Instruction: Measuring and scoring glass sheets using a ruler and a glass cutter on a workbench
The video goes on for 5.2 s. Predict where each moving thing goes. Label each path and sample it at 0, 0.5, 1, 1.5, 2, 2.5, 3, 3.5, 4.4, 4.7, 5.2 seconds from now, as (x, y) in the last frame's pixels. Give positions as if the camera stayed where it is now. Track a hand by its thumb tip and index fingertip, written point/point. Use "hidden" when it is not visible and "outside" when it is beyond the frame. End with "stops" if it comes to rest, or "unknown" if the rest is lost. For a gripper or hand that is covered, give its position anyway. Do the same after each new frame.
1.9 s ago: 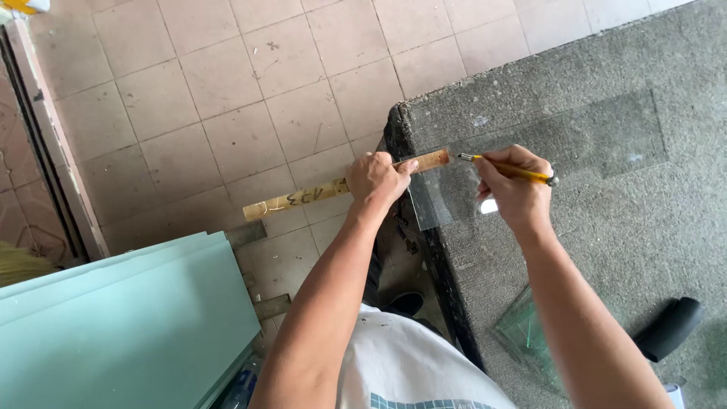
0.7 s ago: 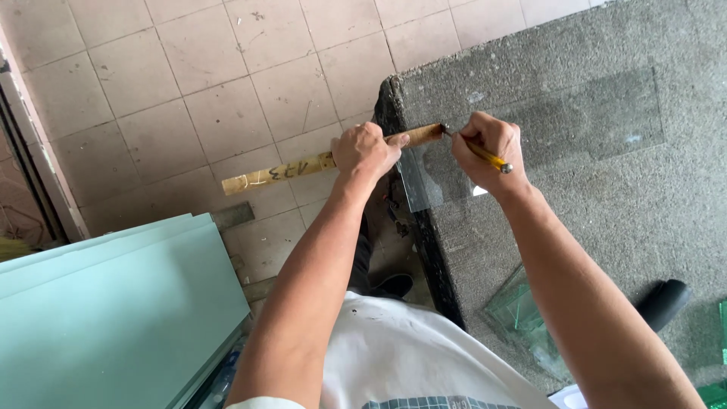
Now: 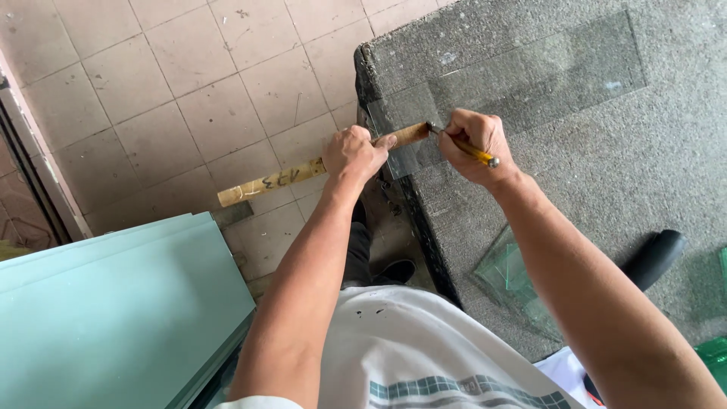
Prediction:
wooden ruler gauge: (325, 165) (352, 200) (291, 208) (515, 258) (303, 164) (310, 144) (309, 142) (312, 147) (370, 177) (304, 192) (414, 207)
yellow glass cutter: (465, 145) (483, 187) (493, 155) (671, 161) (544, 155) (463, 112) (448, 109) (454, 118) (499, 159) (467, 168) (545, 265)
clear glass strip: (508, 94) (508, 94) (485, 106) (483, 106) (483, 106) (483, 106) (483, 106) (483, 106) (483, 106) (460, 109) (467, 105)
left hand: (391, 136)/(372, 155) (411, 169)/(372, 174) (308, 168)/(310, 181) (565, 261)/(544, 250) (365, 123)/(343, 142) (374, 114)/(355, 125) (369, 111)/(353, 123) (369, 118)/(355, 128) (396, 140)/(391, 147) (318, 157)/(318, 163) (453, 210)/(422, 209)
right hand: (447, 136)/(452, 138) (463, 183)/(467, 179) (493, 161)/(486, 130) (640, 151)/(622, 140) (537, 127)/(508, 157) (440, 103)/(441, 101) (431, 99)/(436, 103) (437, 111)/(442, 113) (492, 160)/(490, 115) (468, 174)/(465, 127) (518, 255)/(513, 264)

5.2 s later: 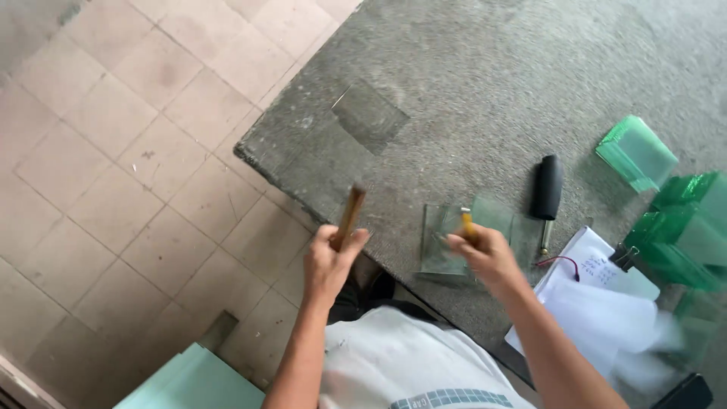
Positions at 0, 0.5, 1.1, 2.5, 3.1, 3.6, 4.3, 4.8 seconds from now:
wooden ruler gauge: (338, 244) (303, 324) (235, 238) (227, 224) (250, 245) (297, 247) (271, 267) (258, 239)
yellow glass cutter: (469, 233) (527, 235) (377, 158) (325, 151) (355, 177) (386, 197) (369, 198) (517, 230)
clear glass strip: (346, 142) (346, 142) (346, 142) (346, 142) (346, 142) (346, 142) (333, 160) (331, 153)
left hand: (367, 231)/(349, 241) (324, 277)/(316, 309) (265, 187)/(264, 203) (266, 179)/(262, 195) (291, 196)/(286, 217) (328, 216)/(299, 230) (288, 229)/(284, 234) (248, 201)/(264, 223)
right hand: (445, 237)/(447, 245) (512, 231)/(514, 242) (352, 162)/(351, 161) (310, 149)/(314, 150) (340, 176)/(344, 176) (376, 194)/(376, 190) (364, 199)/(356, 191) (495, 233)/(507, 250)

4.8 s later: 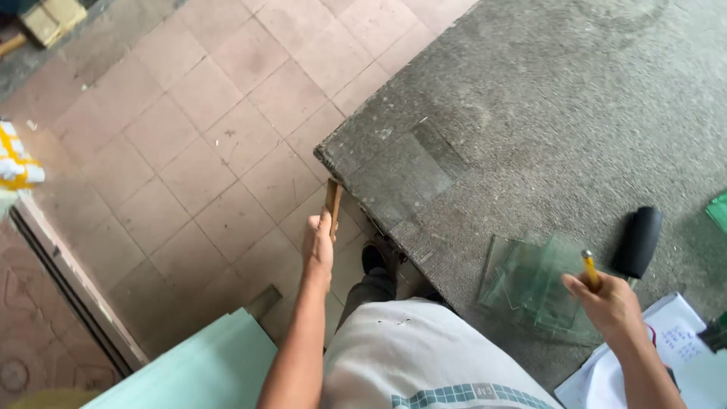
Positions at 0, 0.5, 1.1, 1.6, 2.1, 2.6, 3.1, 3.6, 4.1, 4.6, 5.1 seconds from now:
wooden ruler gauge: (325, 244) (308, 243) (300, 222) (301, 219) (300, 218) (319, 249) (359, 241) (333, 261) (337, 267) (331, 256) (324, 259)
yellow glass cutter: (594, 282) (468, 145) (447, 151) (405, 168) (408, 168) (432, 207) (458, 208) (446, 221) (441, 217) (421, 233) (566, 169)
clear glass strip: (407, 173) (406, 175) (401, 179) (401, 179) (401, 179) (401, 179) (401, 179) (386, 190) stops
small clear glass rectangle: hidden hidden hidden hidden hidden hidden hidden hidden hidden (364, 237) (494, 177)
left hand: (322, 207)/(332, 229) (340, 201)/(335, 213) (344, 185)/(333, 195) (344, 184)/(333, 194) (346, 184)/(331, 198) (366, 211)/(352, 223) (373, 198)/(360, 214) (343, 221)/(345, 231) (341, 219)/(342, 226) (351, 223)/(355, 234) (319, 213)/(324, 226)
right hand: (567, 280)/(578, 301) (448, 166)/(469, 146) (424, 131)/(430, 154) (386, 165)/(387, 167) (393, 165)/(397, 165) (416, 201)/(421, 204) (450, 206)/(434, 178) (435, 229)/(420, 198) (428, 224)/(417, 196) (397, 233)/(400, 238) (536, 175)/(559, 174)

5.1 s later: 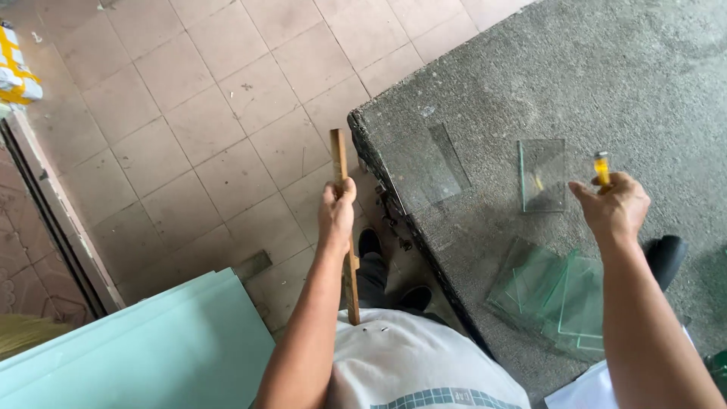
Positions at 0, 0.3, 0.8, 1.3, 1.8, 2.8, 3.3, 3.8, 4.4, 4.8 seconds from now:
wooden ruler gauge: (345, 227) (328, 214) (327, 194) (325, 190) (325, 190) (349, 240) hidden hidden (508, 407) outside
yellow glass cutter: (604, 182) (480, 149) (455, 153) (471, 139) (448, 150) (477, 216) (495, 271) (518, 342) outside outside
clear glass strip: (426, 168) (422, 167) (416, 170) (414, 169) (414, 169) (414, 169) hidden hidden outside outside
left hand: (349, 178)/(350, 193) (358, 173)/(355, 190) (372, 166)/(364, 175) (377, 160)/(364, 172) (376, 162)/(365, 171) (405, 210)/(387, 222) (456, 139)/(450, 136) unknown
right hand: (572, 182)/(595, 185) (458, 167)/(476, 160) (441, 171)/(458, 157) (455, 113)/(445, 139) (427, 145)/(429, 147) (454, 206)/(459, 207) unknown

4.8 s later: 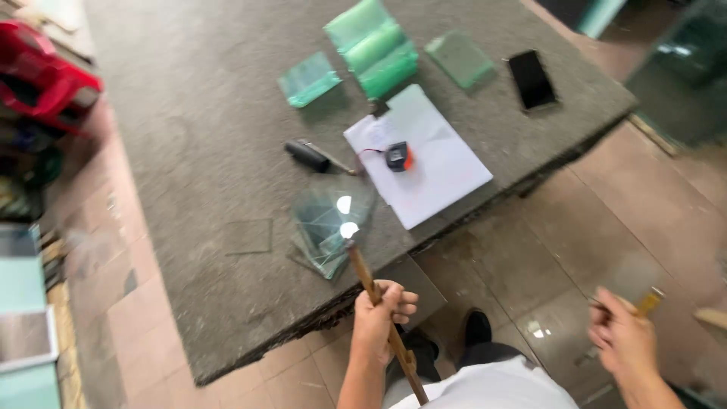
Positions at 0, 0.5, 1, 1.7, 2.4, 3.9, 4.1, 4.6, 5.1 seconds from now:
wooden ruler gauge: (389, 326) (376, 337) (225, 322) (217, 304) stops
yellow glass cutter: (622, 324) (453, 282) (253, 218) (247, 185) stops
clear glass strip: (411, 290) (401, 300) (217, 242) (244, 235) (263, 234) hidden hidden hidden hidden
pile of small glass rectangles: (331, 227) (331, 227) (331, 227) (331, 227) (331, 227) (320, 246) (319, 243) (327, 219) (344, 201)
slim metal glass cutter: (329, 158) (329, 158) (329, 158) (317, 155) (306, 152) (311, 127) stops
left hand: (398, 286)/(399, 292) (393, 307)/(398, 316) (185, 298)/(208, 312) (241, 249)/(246, 268) (245, 241)/(242, 260) (318, 245)/(304, 274) (316, 244)/(307, 267) (310, 215)/(304, 230) (322, 198)/(324, 213)
right hand: (595, 288)/(591, 302) (433, 283)/(426, 284) (261, 236)/(268, 236) (275, 179)/(273, 167) (339, 177)/(334, 169) (322, 235)/(331, 200) (322, 236)/(331, 203) (348, 206)/(347, 187) (376, 211)/(356, 199)

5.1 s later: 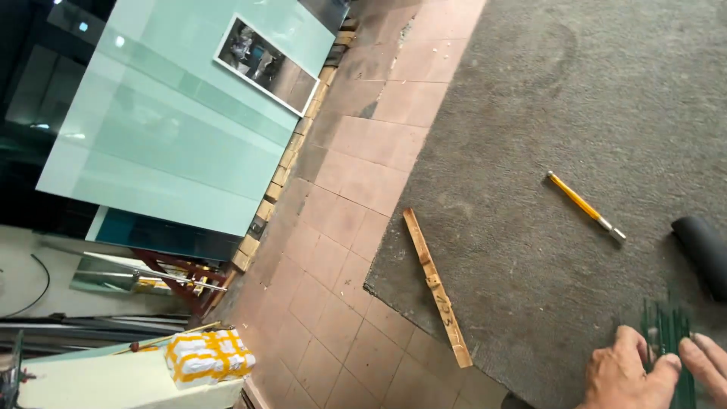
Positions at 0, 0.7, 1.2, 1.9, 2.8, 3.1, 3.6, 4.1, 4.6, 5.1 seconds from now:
pile of small glass rectangles: (668, 347) (673, 356) (639, 350) (690, 357) hidden hidden (608, 327) outside outside outside
left hand: (668, 359)/(641, 360) outside/(682, 382) (654, 358)/(617, 341) (646, 348)/(669, 357) unknown
right hand: (686, 383)/(680, 345) (694, 351)/(709, 326) (670, 355)/(643, 339) (636, 345)/(686, 345) unknown

